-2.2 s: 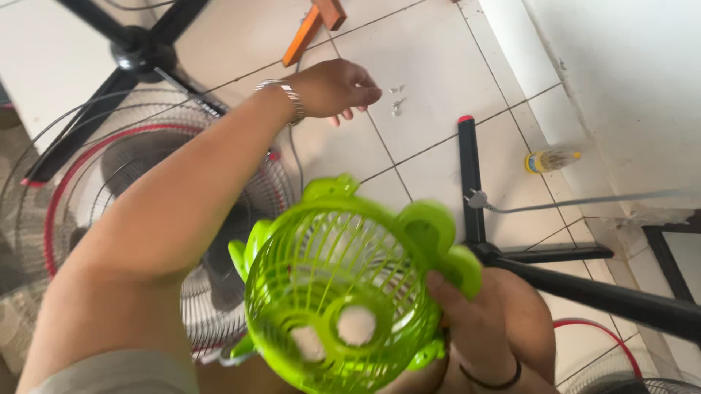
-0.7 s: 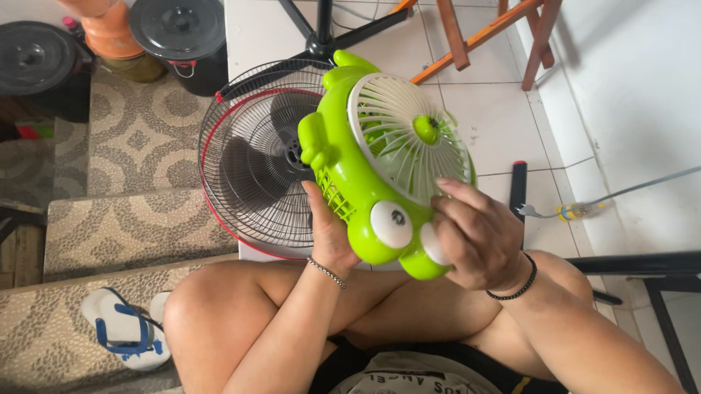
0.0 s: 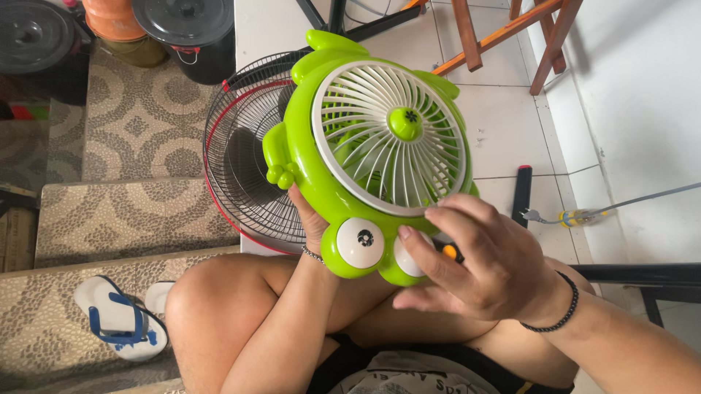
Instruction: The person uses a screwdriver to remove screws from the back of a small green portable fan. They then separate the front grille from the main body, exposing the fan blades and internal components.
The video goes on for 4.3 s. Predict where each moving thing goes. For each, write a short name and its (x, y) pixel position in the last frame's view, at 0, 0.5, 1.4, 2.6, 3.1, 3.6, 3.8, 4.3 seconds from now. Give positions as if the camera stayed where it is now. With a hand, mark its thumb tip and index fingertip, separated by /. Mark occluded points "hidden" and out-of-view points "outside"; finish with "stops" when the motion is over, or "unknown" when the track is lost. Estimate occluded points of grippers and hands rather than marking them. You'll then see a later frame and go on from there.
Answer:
green frog fan front cover with white grille: (388, 142) (374, 125) (383, 159) (398, 200) (382, 249) (374, 235) stops
green fan body with rear cage and blades: (370, 164) (348, 157) (373, 171) (432, 212) (434, 258) (427, 243) stops
black and orange screwdriver: (449, 254) (455, 246) (514, 244) (504, 124) (447, 168) (456, 196) stops
left hand: (286, 185)/(329, 151) (280, 187)/(324, 157) (278, 158)/(314, 138) (302, 144)/(299, 120) (447, 224)/(439, 149) (420, 225)/(411, 131) (421, 229)/(414, 133) (424, 228)/(423, 133)
right hand: (395, 282)/(408, 232) (395, 260)/(431, 204) (478, 252)/(495, 210) (463, 144)/(456, 122) (410, 175)/(406, 164) (431, 215)/(416, 173) (424, 221)/(410, 182) (436, 221)/(416, 182)

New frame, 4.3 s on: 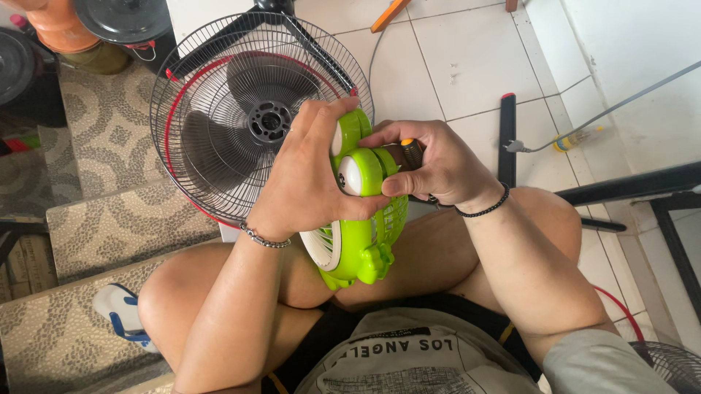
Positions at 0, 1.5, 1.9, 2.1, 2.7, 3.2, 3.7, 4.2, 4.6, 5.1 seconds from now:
green frog fan front cover with white grille: (329, 219) (268, 182) (233, 162) (220, 138) (328, 41) (386, 27) (385, 58) (383, 64) (396, 66) (396, 66)
green fan body with rear cage and blades: (389, 217) (381, 172) (421, 156) (447, 141) (436, 161) (438, 140) (441, 144) (462, 160) (469, 164) (446, 167)
black and orange screwdriver: (410, 158) (474, 141) (526, 137) (551, 134) (508, 176) (492, 152) (512, 150) (604, 132) (620, 129) (565, 173)
left hand: (379, 199)/(351, 97) (251, 161)/(218, 71) (155, 145)/(107, 61) (133, 132)/(64, 76) (306, 54)/(238, 31) (385, 53)/(341, 4) (391, 105)/(358, 71) (370, 111)/(362, 97) (360, 93)/(357, 76) (432, 211)/(416, 158)
right hand: (388, 189)/(365, 150) (462, 135)/(447, 119) (524, 119)/(507, 106) (553, 110)/(538, 96) (490, 162)/(488, 145) (466, 158)/(468, 145) (488, 159)/(484, 144) (602, 148)/(585, 135) (613, 142)/(602, 126) (545, 192)/(533, 172)

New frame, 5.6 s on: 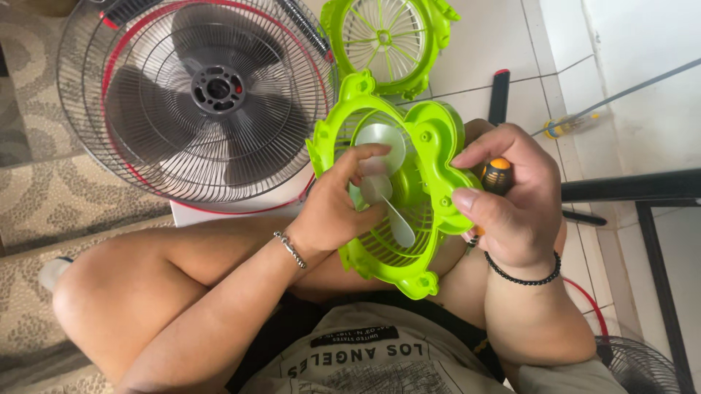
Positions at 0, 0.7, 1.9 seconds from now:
green fan body with rear cage and blades: (386, 186) (315, 179) (334, 193)
black and orange screwdriver: (495, 182) (435, 172) hidden
left hand: (380, 213)/(380, 157) (327, 184)/(324, 143) (342, 172)/(366, 147)
right hand: (466, 196)/(466, 169) (395, 207)/(390, 123) (365, 246)/(365, 131)

